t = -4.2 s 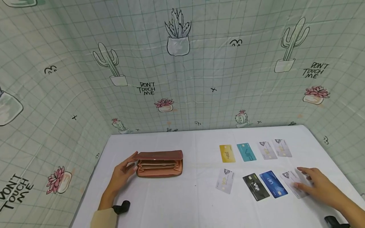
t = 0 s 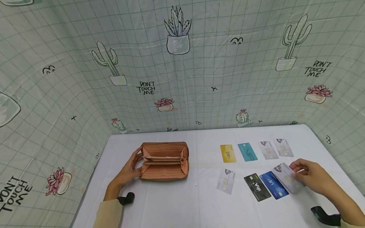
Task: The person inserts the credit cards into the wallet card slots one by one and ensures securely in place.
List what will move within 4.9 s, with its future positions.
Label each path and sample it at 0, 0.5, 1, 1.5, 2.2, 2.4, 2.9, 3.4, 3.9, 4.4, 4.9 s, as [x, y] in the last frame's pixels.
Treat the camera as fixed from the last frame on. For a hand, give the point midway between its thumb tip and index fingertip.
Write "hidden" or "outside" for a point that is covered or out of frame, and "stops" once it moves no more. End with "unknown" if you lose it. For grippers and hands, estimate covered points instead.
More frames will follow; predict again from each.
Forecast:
silver VIP card: [287, 177] [271, 170] [246, 160] [220, 156] [197, 150] [193, 149] [182, 146] [176, 141] [167, 138] [160, 138] [155, 142]
right hand: [290, 171] [273, 163] [249, 156] [224, 151] [201, 145] [198, 144] [188, 141] [180, 137] [171, 134] [165, 135] [160, 137]

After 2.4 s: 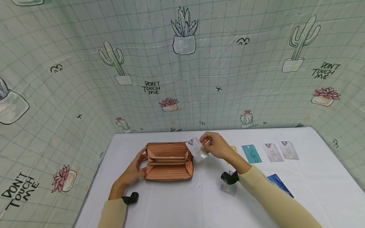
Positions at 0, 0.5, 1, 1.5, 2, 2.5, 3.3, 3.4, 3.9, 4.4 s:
silver VIP card: [197, 149] [186, 147] [180, 142] [171, 138] [164, 138] [159, 141] [158, 144] stops
right hand: [202, 145] [192, 142] [184, 137] [175, 134] [169, 135] [164, 137] [158, 140] [158, 140] stops

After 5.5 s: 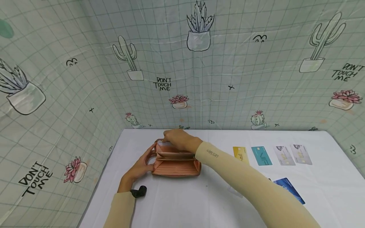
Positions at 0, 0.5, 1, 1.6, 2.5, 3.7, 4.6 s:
right hand: [168, 144] [170, 145] [170, 144] [165, 148] [203, 140] [282, 177] [289, 186]

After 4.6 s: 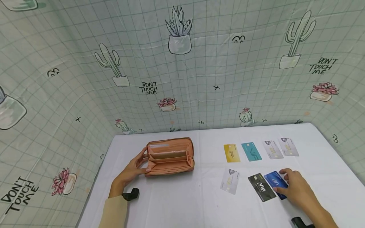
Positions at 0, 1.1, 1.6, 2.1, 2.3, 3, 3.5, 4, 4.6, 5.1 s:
blue VIP card: [277, 184] [280, 179] [269, 169] [247, 159] [238, 157] [210, 145] [194, 138] [185, 137] [182, 137] [182, 138]
right hand: [277, 179] [280, 172] [271, 161] [250, 153] [241, 150] [213, 140] [198, 134] [190, 133] [186, 133] [186, 135]

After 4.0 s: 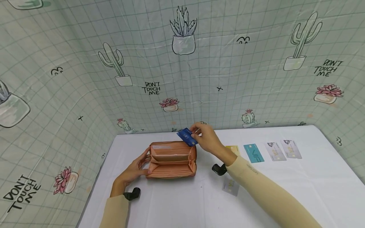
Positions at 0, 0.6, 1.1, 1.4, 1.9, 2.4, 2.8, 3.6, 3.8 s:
blue VIP card: [188, 137] [184, 137] [184, 139] [184, 138] [184, 139] [183, 142] [181, 143] stops
right hand: [192, 133] [189, 134] [189, 135] [189, 134] [188, 135] [185, 138] [183, 139] [182, 145] [183, 145]

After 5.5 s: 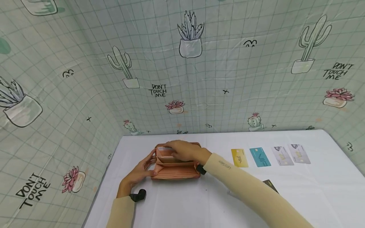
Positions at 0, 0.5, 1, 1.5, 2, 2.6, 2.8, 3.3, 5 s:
black VIP card: [270, 185] [270, 185] [270, 185] [270, 185] [270, 185] [270, 185] [270, 185] [274, 196] [272, 191]
right hand: [169, 150] [167, 150] [175, 149] [206, 152] [238, 161] [262, 182] [266, 189] [269, 193] [271, 182]

